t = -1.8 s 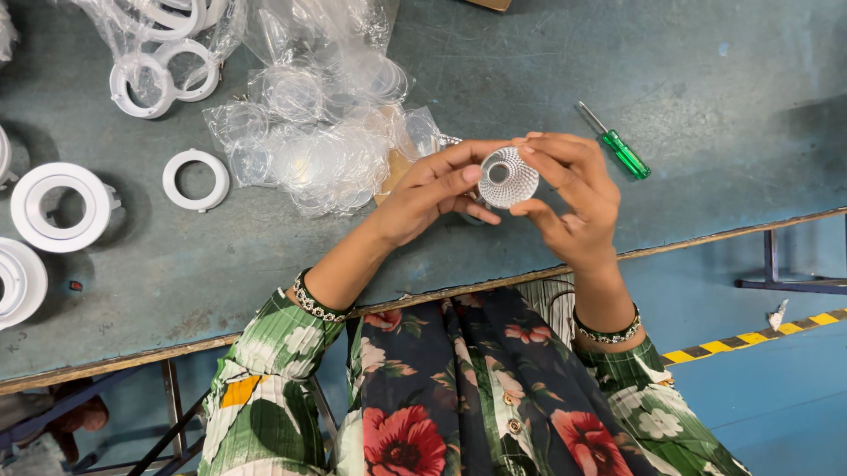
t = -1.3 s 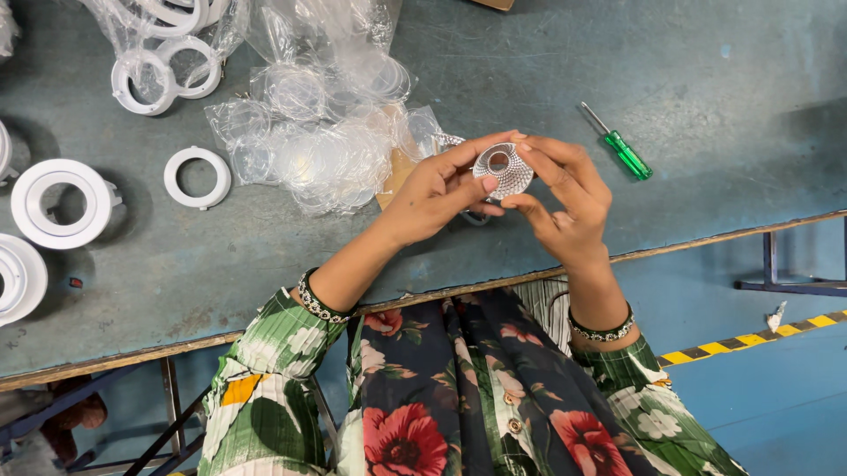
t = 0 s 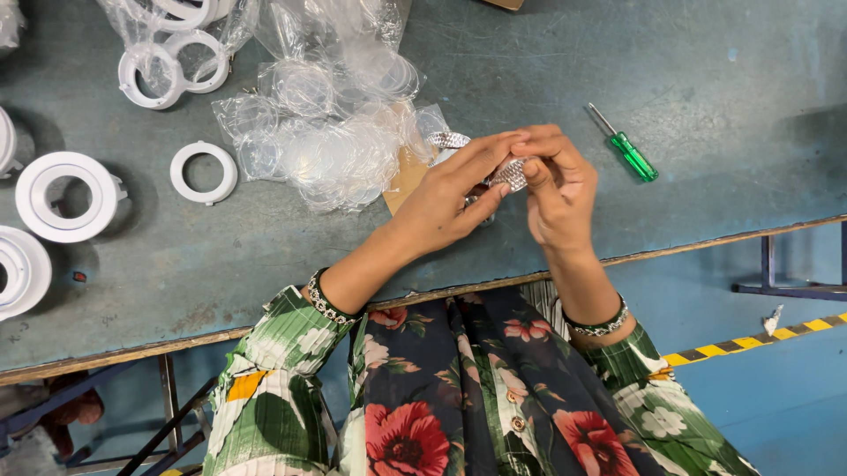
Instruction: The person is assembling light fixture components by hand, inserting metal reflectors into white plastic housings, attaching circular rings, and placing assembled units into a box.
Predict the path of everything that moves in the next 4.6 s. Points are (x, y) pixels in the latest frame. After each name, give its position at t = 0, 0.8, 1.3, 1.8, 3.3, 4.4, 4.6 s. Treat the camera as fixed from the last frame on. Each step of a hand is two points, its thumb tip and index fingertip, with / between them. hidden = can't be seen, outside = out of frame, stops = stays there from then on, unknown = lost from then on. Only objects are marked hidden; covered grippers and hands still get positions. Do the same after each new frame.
faceted silver reflector cup with clear lens: (510, 173) (485, 150) (498, 159) (504, 159) (476, 153) stops
left hand: (507, 189)/(518, 134) (475, 137)/(495, 115) (486, 152)/(501, 120) (495, 161)/(506, 125) (478, 140)/(484, 124) stops
right hand: (525, 165)/(519, 152) (518, 156)/(510, 106) (512, 161)/(498, 119) (510, 162)/(501, 127) (493, 139)/(476, 117) stops

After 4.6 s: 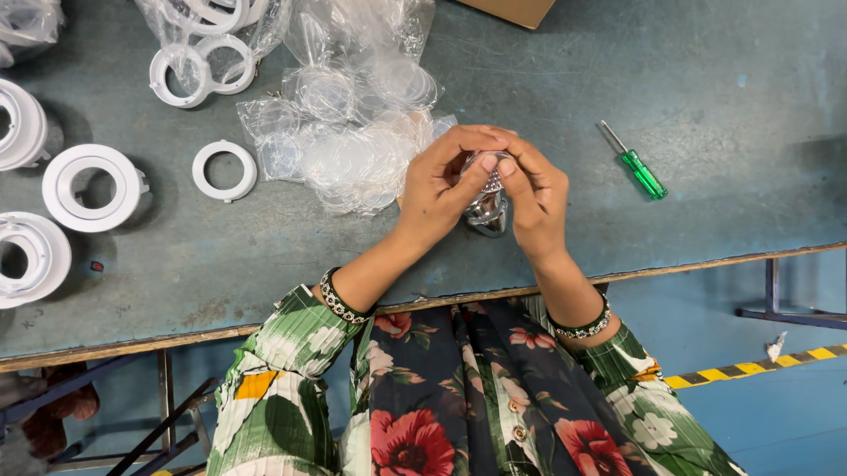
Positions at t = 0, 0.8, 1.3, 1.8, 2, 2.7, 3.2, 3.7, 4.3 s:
faceted silver reflector cup with clear lens: (488, 172) (509, 132) hidden hidden hidden hidden hidden hidden hidden
faceted silver reflector cup: hidden hidden (459, 142) (459, 142) (459, 142) (471, 134) (491, 106) (484, 109) (484, 92)
small clear plastic lens pouch: hidden hidden hidden hidden hidden (436, 128) (437, 108) (438, 107) (451, 110)
left hand: (488, 161)/(498, 146) (471, 140)/(477, 92) (423, 78)/(427, 61) (382, 51)/(389, 42) (405, 70)/(405, 61) (440, 160)/(432, 105) (432, 116)/(423, 100) (432, 109)/(440, 93) (440, 111)/(440, 95)
right hand: (505, 162)/(491, 135) (529, 118)/(506, 98) unknown

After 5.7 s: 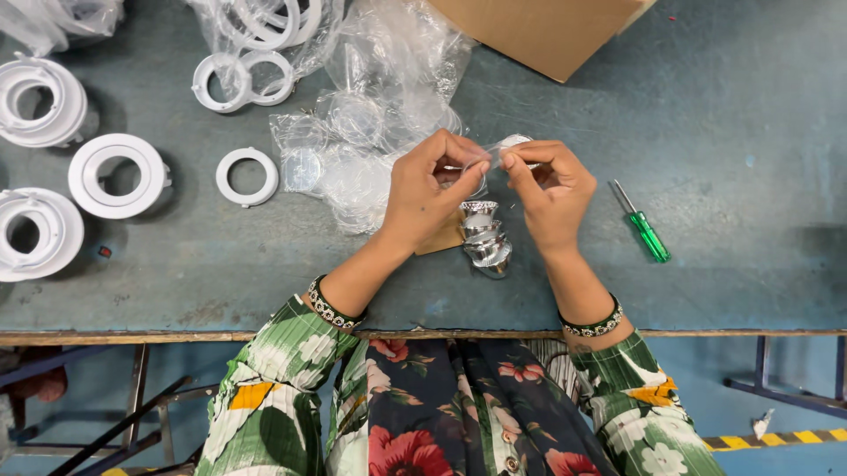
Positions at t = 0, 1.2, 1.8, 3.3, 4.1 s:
clear round lens: (471, 173) (469, 182) (467, 186) (473, 182) (514, 151)
small clear plastic lens pouch: (483, 164) (479, 167) (476, 169) (481, 167) (506, 152)
left hand: (482, 167)/(474, 163) (477, 155)/(466, 152) (476, 161)/(464, 158) (500, 196)/(484, 161) (480, 157)/(474, 157)
right hand: (510, 156)/(514, 153) (479, 181)/(491, 175) (488, 179)/(497, 178) (511, 172)/(513, 168) (541, 146)/(537, 149)

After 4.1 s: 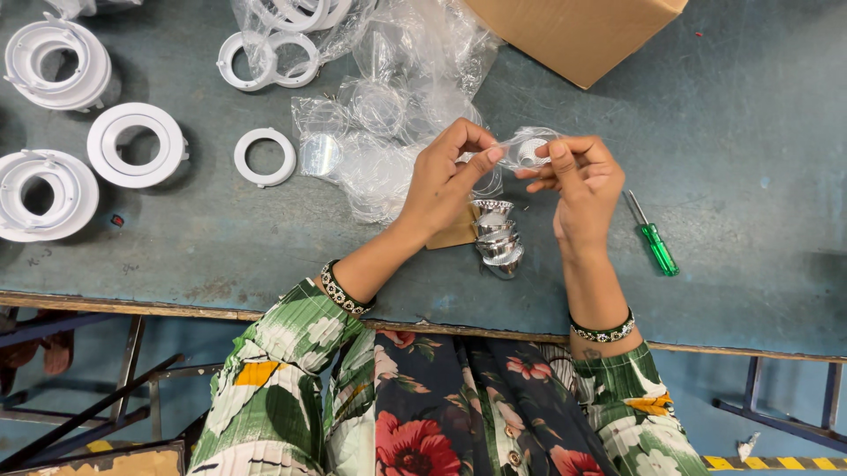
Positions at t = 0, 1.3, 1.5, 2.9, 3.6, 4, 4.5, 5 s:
faceted silver reflector cup: (533, 151) (534, 155) (537, 154) (508, 150) (514, 141) (506, 142) (475, 119) (540, 132)
clear round lens: (531, 147) (530, 141) (524, 139) (525, 148) (529, 133) (530, 142) (478, 113) (546, 130)
small clear plastic lens pouch: (523, 147) (524, 134) (522, 139) (487, 101) (496, 106) (500, 106) (404, 80) (409, 22)
left hand: (497, 150)/(491, 149) (501, 153)/(503, 149) (505, 163)/(510, 156) (480, 133)/(480, 124) (486, 126)/(495, 98) (493, 124)/(506, 92) (398, 82)/(410, 53) (407, 60)/(419, 16)
right hand: (558, 144)/(553, 146) (545, 149)/(569, 116) (518, 164)/(539, 118) (545, 150)/(530, 119) (552, 140)/(531, 116) (551, 144)/(528, 117) (538, 112)/(497, 82) (574, 131)/(544, 98)

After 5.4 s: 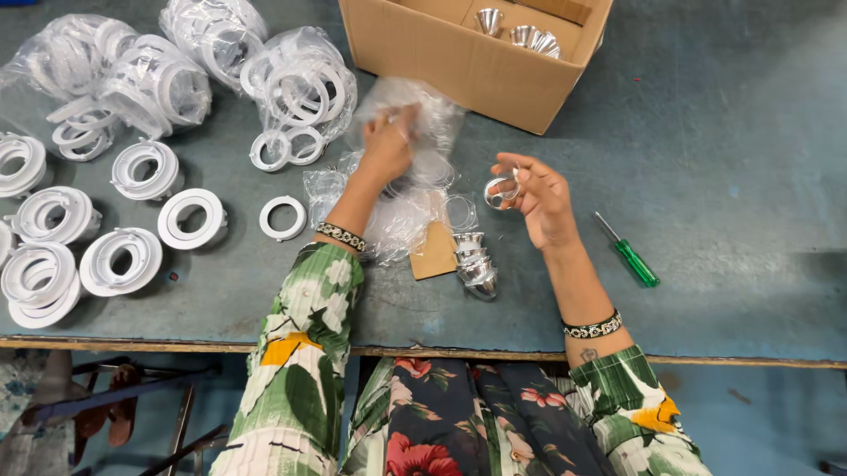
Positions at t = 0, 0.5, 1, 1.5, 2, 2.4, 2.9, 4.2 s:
faceted silver reflector cup: (499, 193) (491, 194) (482, 188) (472, 190) (471, 195) (466, 196) (478, 186) (484, 197)
clear round lens: (504, 186) (529, 165) (509, 186) (475, 189) (474, 195) (468, 196) (478, 186) (484, 197)
left hand: (410, 137)/(418, 107) (430, 178)/(426, 141) (485, 211)/(487, 166) (466, 202)/(476, 171) (465, 206)/(477, 179) (460, 201)/(479, 179) (456, 185)/(481, 166) (473, 206)/(484, 166)
right hand: (522, 173)/(504, 159) (550, 153)/(528, 140) (529, 169)/(507, 157) (471, 205)/(482, 163) (463, 215)/(478, 170) (459, 219)/(472, 175) (466, 207)/(473, 177) (496, 189)/(484, 181)

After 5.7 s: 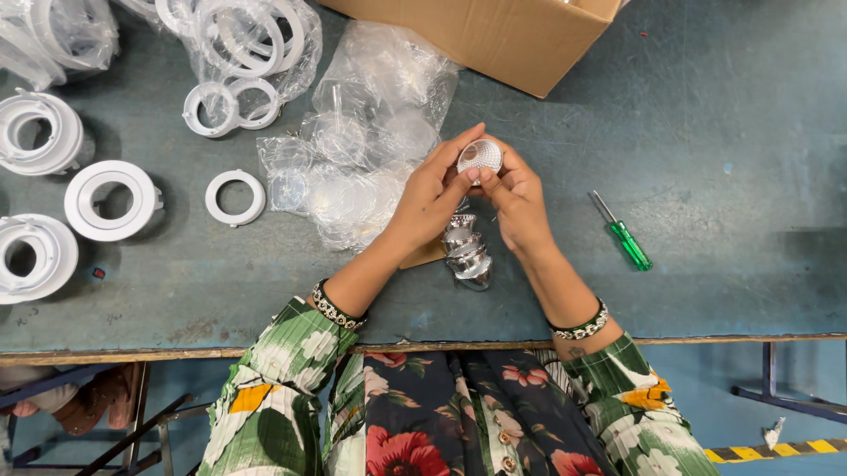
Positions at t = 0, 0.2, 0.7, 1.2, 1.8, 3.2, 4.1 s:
left hand: (479, 170)/(484, 125) (474, 173)/(482, 126) (478, 171)/(490, 133) (476, 166)/(491, 139) (477, 169)/(492, 140) unknown
right hand: (482, 168)/(478, 137) (500, 158)/(479, 135) (505, 153)/(479, 141) (498, 157)/(476, 142) (500, 156)/(477, 150) (525, 111)/(505, 92) (553, 132)/(543, 121)

